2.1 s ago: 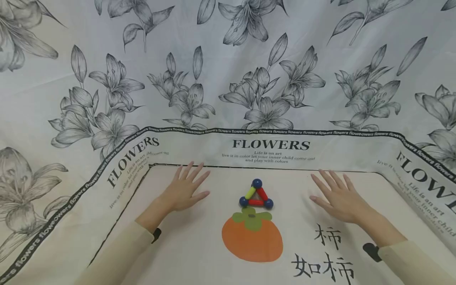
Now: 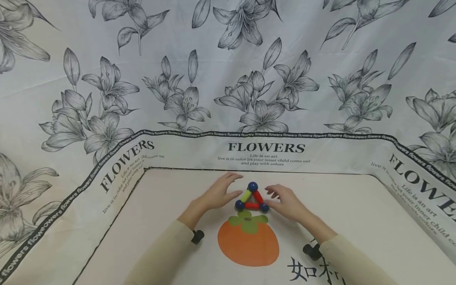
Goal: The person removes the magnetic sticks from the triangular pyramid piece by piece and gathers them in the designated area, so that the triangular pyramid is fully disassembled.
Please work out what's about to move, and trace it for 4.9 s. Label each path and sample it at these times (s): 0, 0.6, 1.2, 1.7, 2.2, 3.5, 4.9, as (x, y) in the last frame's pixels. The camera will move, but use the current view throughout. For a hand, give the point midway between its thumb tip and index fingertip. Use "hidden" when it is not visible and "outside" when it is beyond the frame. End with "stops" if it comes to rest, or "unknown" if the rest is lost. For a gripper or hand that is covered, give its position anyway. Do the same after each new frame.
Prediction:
dark blue magnetic ball: (252, 187) (253, 186) (253, 186) (244, 182) (232, 189) (227, 207) (226, 206)
dark blue magnetic ball: (239, 205) (239, 205) (239, 205) (241, 207) (244, 213) (249, 219) (248, 219)
dark blue magnetic ball: hidden hidden hidden (250, 188) (248, 193) (246, 197) (245, 198)
yellow-green magnetic stick: (245, 196) (245, 196) (245, 196) (242, 195) (238, 201) (237, 213) (237, 213)
light blue magnetic stick: hidden hidden hidden (247, 196) (246, 202) (247, 207) (247, 212)
red magnetic stick: hidden hidden hidden hidden (240, 191) (236, 202) (236, 201)
red magnetic stick: (258, 197) (258, 195) (258, 195) (265, 193) (274, 198) (280, 207) hidden
red magnetic stick: (252, 206) (252, 206) (252, 206) (253, 206) (256, 209) (259, 213) (258, 215)
left hand: (250, 184) (261, 186) (262, 186) (253, 182) (241, 190) (234, 208) (235, 207)
right hand: (271, 195) (263, 197) (262, 198) (269, 198) (276, 202) (285, 209) (244, 201)

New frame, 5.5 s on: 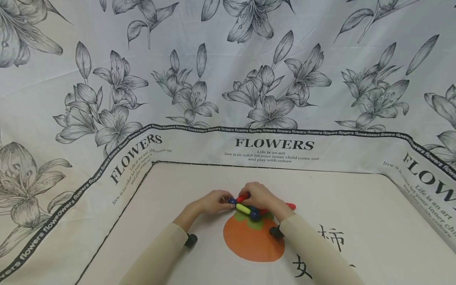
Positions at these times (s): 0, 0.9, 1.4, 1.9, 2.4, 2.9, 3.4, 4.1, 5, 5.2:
dark blue magnetic ball: (232, 202) (233, 205) (233, 205) (233, 205) (233, 205) (233, 205) (233, 203) (229, 196) (228, 179) (229, 179)
left hand: (241, 204) (242, 207) (242, 207) (242, 207) (242, 207) (242, 207) (241, 204) (238, 197) (237, 180) (236, 179)
right hand: (246, 200) (248, 197) (252, 200) (251, 208) (251, 212) (251, 212) (250, 212) (249, 213) (252, 214) (253, 214)

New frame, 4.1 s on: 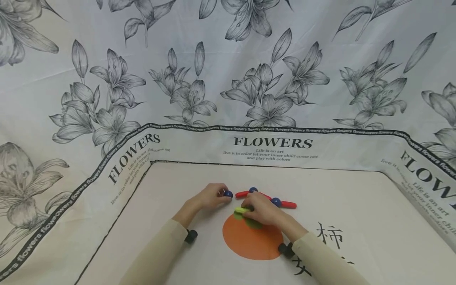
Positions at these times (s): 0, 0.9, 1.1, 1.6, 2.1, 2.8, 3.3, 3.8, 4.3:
dark blue magnetic ball: (228, 195) (227, 178) stops
left hand: (237, 196) (235, 178) (235, 178) (234, 182) (240, 192) (249, 196) (249, 197) (249, 199) (240, 197)
right hand: (248, 212) (251, 212) (252, 213) (257, 209) (264, 196) (260, 191) stops

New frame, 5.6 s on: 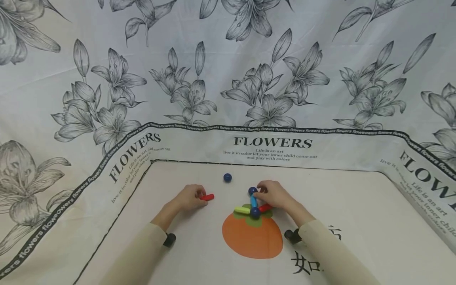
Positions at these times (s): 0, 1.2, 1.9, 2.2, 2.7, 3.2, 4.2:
dark blue magnetic ball: (253, 192) (253, 191) (253, 191) (253, 191) (253, 191) (253, 191) (262, 195)
yellow-green magnetic stick: (243, 211) (243, 210) (241, 208) (237, 208) (216, 205) (215, 206) hidden
left hand: (215, 199) (249, 212) (247, 211) (243, 212) (223, 208) (221, 208) (238, 211)
right hand: (262, 192) (260, 212) (259, 211) (260, 211) (259, 211) (260, 212) (265, 214)

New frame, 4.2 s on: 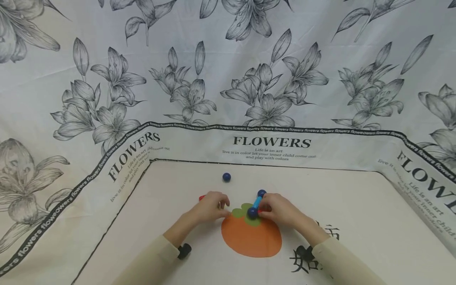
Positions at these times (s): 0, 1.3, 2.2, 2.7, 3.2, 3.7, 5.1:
dark blue magnetic ball: (252, 213) (252, 212) (247, 209) (247, 209) (246, 209) (248, 212) (242, 179)
left hand: (237, 210) (262, 214) (255, 211) (255, 211) (255, 211) (256, 214) (249, 180)
right hand: (264, 213) (268, 216) (267, 210) (262, 202) (259, 205) (259, 204) (270, 194)

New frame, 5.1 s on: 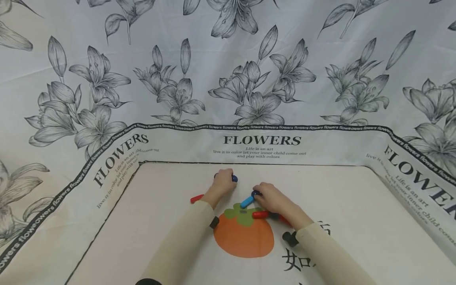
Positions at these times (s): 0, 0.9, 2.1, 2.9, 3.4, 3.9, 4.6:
dark blue magnetic ball: (255, 194) (256, 194) (256, 195) (255, 195) (255, 195) (255, 195) (249, 203)
light blue magnetic stick: (247, 202) (246, 202) (248, 204) (215, 186) (200, 186) (201, 189) hidden
left hand: (241, 180) (250, 203) (253, 206) (221, 189) (207, 189) (207, 190) (222, 194)
right hand: (261, 193) (262, 194) (260, 195) (261, 194) (261, 194) (263, 195) (261, 206)

